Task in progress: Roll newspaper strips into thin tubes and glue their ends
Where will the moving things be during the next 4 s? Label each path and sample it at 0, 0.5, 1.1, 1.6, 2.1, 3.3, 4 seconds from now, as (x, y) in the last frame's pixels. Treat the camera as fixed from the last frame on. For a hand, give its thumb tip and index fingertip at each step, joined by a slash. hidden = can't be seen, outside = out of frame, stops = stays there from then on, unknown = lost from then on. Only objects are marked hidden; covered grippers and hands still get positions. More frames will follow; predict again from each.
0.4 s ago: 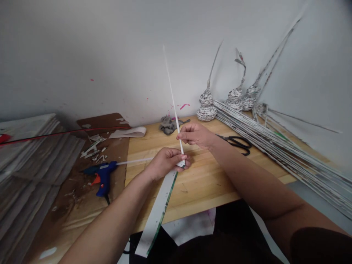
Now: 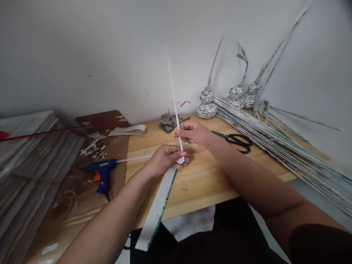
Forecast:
partly rolled white newspaper strip with green edge: (181, 158) (174, 149) (170, 146) (171, 144) (169, 143) (164, 143) (165, 143)
left hand: (189, 152)/(190, 158) (180, 140)/(177, 141) (174, 136)/(172, 139) (169, 133)/(169, 134) (168, 133)/(169, 133) (162, 131)/(162, 137) (163, 130)/(163, 136)
right hand: (175, 131)/(177, 136) (170, 137)/(170, 136) (171, 144)/(165, 136) (168, 136)/(168, 131) (168, 135)/(166, 132) (168, 140)/(158, 134) (170, 140)/(160, 134)

